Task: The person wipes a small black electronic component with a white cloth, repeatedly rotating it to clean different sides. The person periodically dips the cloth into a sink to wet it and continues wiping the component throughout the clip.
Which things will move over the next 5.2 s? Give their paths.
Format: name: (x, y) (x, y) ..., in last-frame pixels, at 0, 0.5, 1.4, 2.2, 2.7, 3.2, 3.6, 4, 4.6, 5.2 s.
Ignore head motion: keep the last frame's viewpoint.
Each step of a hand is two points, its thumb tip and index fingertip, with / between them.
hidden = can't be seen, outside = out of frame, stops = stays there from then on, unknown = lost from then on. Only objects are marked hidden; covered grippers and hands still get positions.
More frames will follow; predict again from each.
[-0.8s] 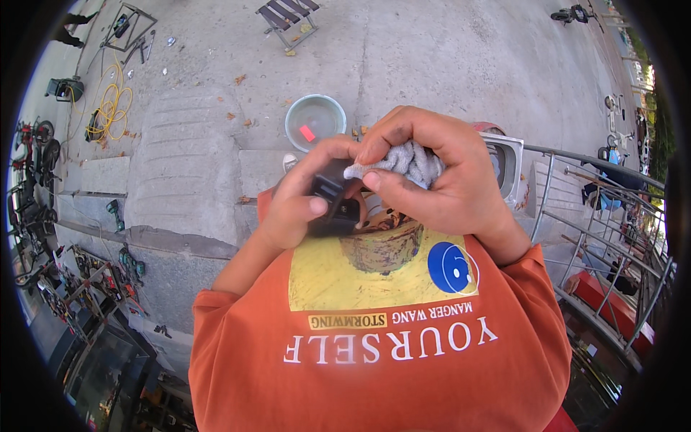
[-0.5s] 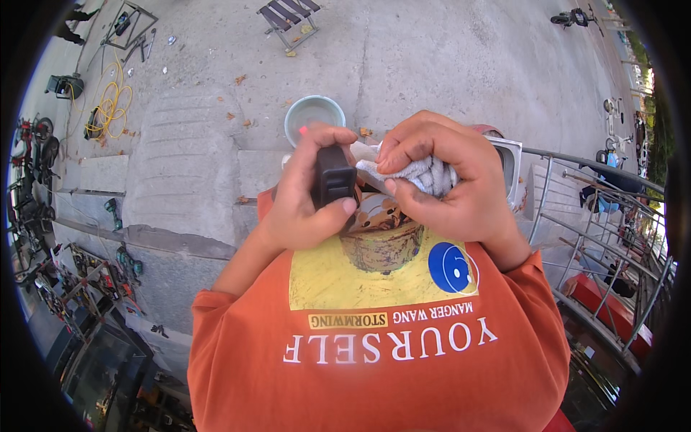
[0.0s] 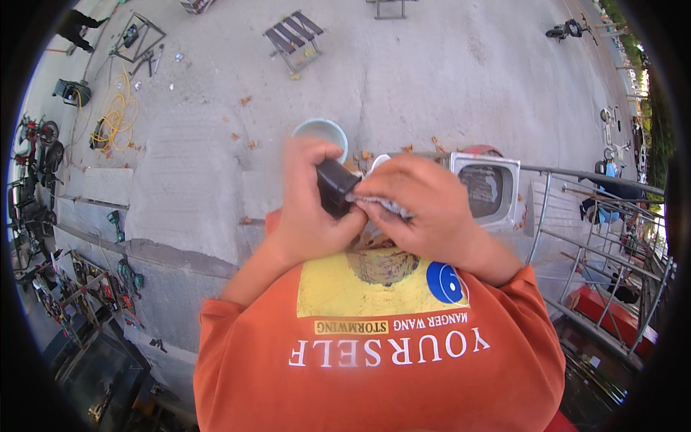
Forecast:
small black electronic device: (336, 186) (343, 165) (340, 154) (325, 127) (330, 140) (326, 152) (327, 163) (335, 161) (369, 139) (440, 145)
white cloth: (380, 202) (375, 149) (373, 169) (384, 169) (392, 166) (398, 182) (358, 191) (374, 185) (439, 183) (444, 207)
left hand: (356, 199)/(333, 147) (357, 192)/(348, 144) (356, 176)/(345, 137) (351, 142)/(330, 107) (356, 152)/(337, 108) (355, 183)/(342, 123) (358, 195)/(349, 131) (366, 185)/(351, 135) (392, 172)/(385, 124) (448, 171)/(444, 142)
right hand: (370, 207)/(364, 190) (374, 187)/(376, 180) (354, 173)/(353, 159) (376, 166)/(379, 155) (375, 163)/(378, 147) (371, 186)/(372, 172) (347, 194)/(346, 176) (361, 194)/(353, 182) (470, 160)/(451, 158) (456, 198)/(453, 194)

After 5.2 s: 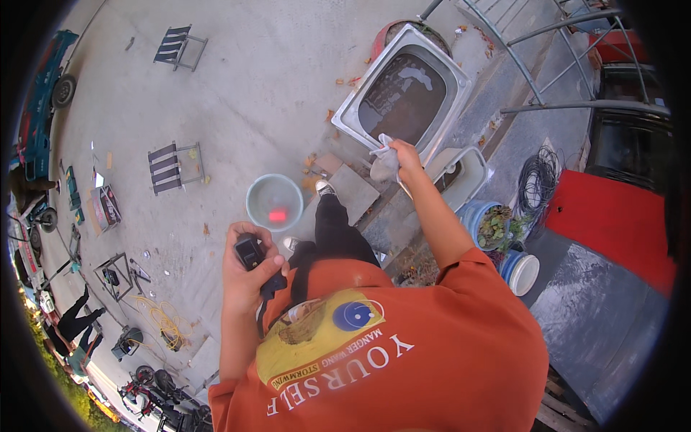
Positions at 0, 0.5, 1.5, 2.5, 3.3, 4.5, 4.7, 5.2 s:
small black electronic device: (249, 253) (263, 239) (268, 234) (267, 233) (242, 234) (205, 302) (196, 310) (200, 338)
white cloth: (385, 162) (373, 167) (378, 161) (376, 156) (388, 153) (386, 137) (371, 133) (292, 195)
left hand: (282, 257)/(255, 232) (290, 242)/(265, 225) (295, 239)/(272, 222) (298, 235)/(273, 218) (277, 233)/(239, 212) (221, 301)/(189, 286) (208, 315)/(182, 290) (223, 342)/(182, 320)
right hand: (387, 142)/(381, 140) (377, 141)/(386, 140) (382, 129)/(380, 134) (388, 122)/(383, 129) (395, 122)/(392, 129) (402, 101)/(402, 108) (384, 94)/(383, 102) (282, 168)/(278, 158)

